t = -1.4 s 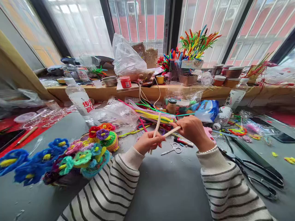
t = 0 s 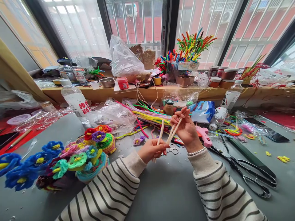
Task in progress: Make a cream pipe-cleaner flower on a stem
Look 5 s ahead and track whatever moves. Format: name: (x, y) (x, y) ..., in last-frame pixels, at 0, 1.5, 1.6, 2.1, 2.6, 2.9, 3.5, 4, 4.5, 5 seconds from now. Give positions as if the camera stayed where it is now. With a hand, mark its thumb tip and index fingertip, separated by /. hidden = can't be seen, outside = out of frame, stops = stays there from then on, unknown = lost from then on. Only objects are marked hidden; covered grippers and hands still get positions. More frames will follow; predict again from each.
cream pipe cleaner: (174, 130) (171, 128) (174, 136) (158, 142) (157, 141) (160, 141) (154, 139) (156, 141) (159, 148) (162, 148)
cream pipe cleaner: (160, 137) (156, 135) (154, 135) (154, 140) (155, 139) (157, 140) (153, 140) (153, 143) (156, 148) (155, 146)
left hand: (168, 145)/(168, 149) (160, 133)/(164, 139) (157, 131)/(162, 136) (160, 134)/(165, 134) (159, 134)/(163, 134) (161, 137)/(164, 138) (157, 137)/(156, 134) (158, 138)/(160, 138) (163, 140)/(160, 140) (160, 136)/(161, 138)
right hand: (188, 107)/(186, 108) (183, 111)/(179, 112) (180, 114)/(176, 112) (163, 126)/(158, 125) (163, 124)/(159, 123) (162, 124)/(163, 119) (159, 127)/(157, 126) (160, 127)/(159, 130) (162, 130)/(162, 135) (162, 123)/(161, 128)

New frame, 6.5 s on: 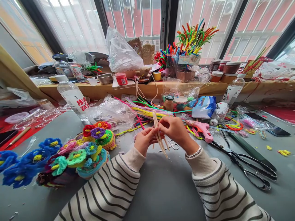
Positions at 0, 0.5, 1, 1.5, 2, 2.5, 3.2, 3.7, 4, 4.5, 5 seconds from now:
cream pipe cleaner: (161, 139) (167, 125) (162, 123) (154, 127) (160, 135) (163, 136) (168, 139) (164, 140) (159, 131) (163, 133) (152, 122)
cream pipe cleaner: (155, 129) (148, 128) (154, 132) (150, 134) (149, 126) (150, 127) (151, 127) (151, 128) (149, 127) stops
left hand: (158, 129)/(159, 131) (150, 125)/(149, 128) (155, 127)/(157, 130) (151, 125)/(153, 128) (160, 131)/(160, 130) (165, 136)/(169, 138) (168, 142)/(172, 140) (166, 137)/(172, 139) (161, 132)/(165, 133) (167, 140)/(168, 139) (155, 129)/(156, 127)
right hand: (159, 125)/(160, 128) (167, 117)/(166, 122) (165, 117)/(161, 118) (157, 130)/(153, 120) (161, 118)/(158, 125) (165, 115)/(162, 120) (167, 114)/(164, 122) (163, 117)/(159, 122) (165, 122)/(161, 122) (168, 117)/(165, 118) (181, 151)/(178, 150)

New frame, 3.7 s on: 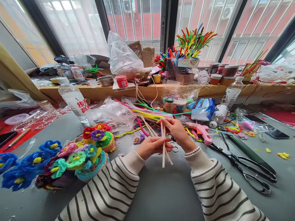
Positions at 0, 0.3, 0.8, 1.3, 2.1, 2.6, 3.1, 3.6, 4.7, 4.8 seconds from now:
cream pipe cleaner: (164, 142) (158, 134) (163, 135) (152, 124) (167, 127) (172, 133) (172, 134) (166, 136) stops
small silver scissors: (172, 147) (172, 147) (172, 147) (172, 151) (180, 141) (183, 135) (183, 135) (174, 141) (174, 146) (174, 146)
left hand: (166, 140)/(171, 141) (160, 134)/(165, 135) (167, 143)/(167, 142) (155, 132)/(156, 130) (164, 138)/(167, 138) (168, 142)/(169, 142) (169, 145)/(172, 146) (167, 141)/(169, 138) (163, 141)/(165, 143) (162, 141)/(165, 144)
right hand: (162, 119)/(158, 124) (165, 124)/(161, 125) (168, 120)/(164, 120) (181, 153)/(178, 152) (196, 141)/(175, 154) (199, 136)/(178, 147) (190, 140)/(181, 146) (178, 149)/(173, 153) (182, 155)/(175, 162) (182, 156)/(175, 163)

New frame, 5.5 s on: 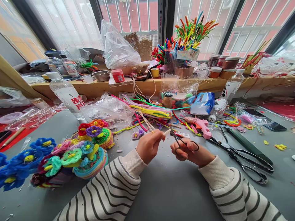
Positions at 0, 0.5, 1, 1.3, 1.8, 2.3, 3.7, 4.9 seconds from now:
cream pipe cleaner: (165, 133) (164, 132) (166, 136) (165, 134) (160, 129) (150, 144) (149, 139) (168, 130)
cream pipe cleaner: (147, 123) (147, 123) (148, 123) (147, 124) (146, 123) (147, 125) (145, 137) (155, 141)
small silver scissors: (178, 139) (176, 139) (179, 139) (177, 139) (178, 140) (176, 134) (167, 139) hidden
left hand: (161, 137)/(163, 142) (160, 136)/(163, 141) (162, 139)/(165, 144) (161, 137)/(163, 143) (158, 133)/(160, 137) (145, 121)/(147, 125) (150, 124)/(152, 126) (163, 130)/(170, 130)
right hand: (187, 144)/(185, 158) (185, 146)/(182, 158) (189, 145)/(184, 158) (186, 146)/(185, 158) (189, 150)/(187, 161) (169, 140)/(177, 146) (172, 144)/(172, 143) (167, 140)/(168, 146)

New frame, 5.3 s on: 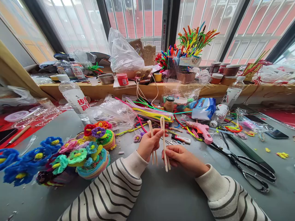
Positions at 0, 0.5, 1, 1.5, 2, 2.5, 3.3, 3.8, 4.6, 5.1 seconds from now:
cream pipe cleaner: (164, 142) (166, 140) (161, 137) (160, 138) (159, 138) (154, 135) (147, 128) (165, 130) (168, 132) (167, 132)
cream pipe cleaner: (153, 142) (154, 141) (150, 140) (149, 140) (149, 140) (148, 139) (141, 130) (158, 137) (161, 139) (158, 136)
large black-handled shears: (240, 163) (240, 163) (241, 163) (238, 163) (241, 159) (246, 153) (177, 149) (181, 143) (184, 143) (187, 145)
left hand: (163, 131)/(166, 133) (167, 135)/(165, 136) (163, 130)/(160, 133) (161, 131)/(159, 133) (159, 130)/(157, 133) (156, 128)/(159, 130) (147, 123)/(152, 127) (165, 136)/(167, 141) (166, 139)/(170, 143) (164, 137)/(165, 145)
right hand: (166, 149)/(163, 159) (164, 149)/(160, 157) (251, 169)/(251, 163) (252, 174)/(252, 175) unknown

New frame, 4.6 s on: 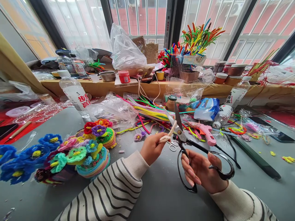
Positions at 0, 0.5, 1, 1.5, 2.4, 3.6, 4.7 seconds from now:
cream pipe cleaner: (171, 132) (169, 132) (168, 130) (156, 129) (158, 132) (169, 124) (162, 135)
cream pipe cleaner: (163, 139) (160, 136) (157, 134) (147, 132) (146, 134) (151, 141) (151, 147)
large black-handled shears: (188, 144) (191, 146) (188, 147) (197, 145) (247, 166) (245, 168) (245, 168)
left hand: (169, 139)/(172, 144) (166, 137)/(167, 146) (164, 135)/(163, 144) (159, 129)/(160, 133) (155, 125)/(156, 130) (155, 127)/(149, 117) (156, 127)/(157, 128)
right hand: (208, 153)/(189, 164) (223, 155)/(201, 169) (204, 157)/(203, 168) (197, 155)/(196, 152) (268, 184)/(257, 173) (173, 132)/(169, 134) (167, 140)/(164, 139)

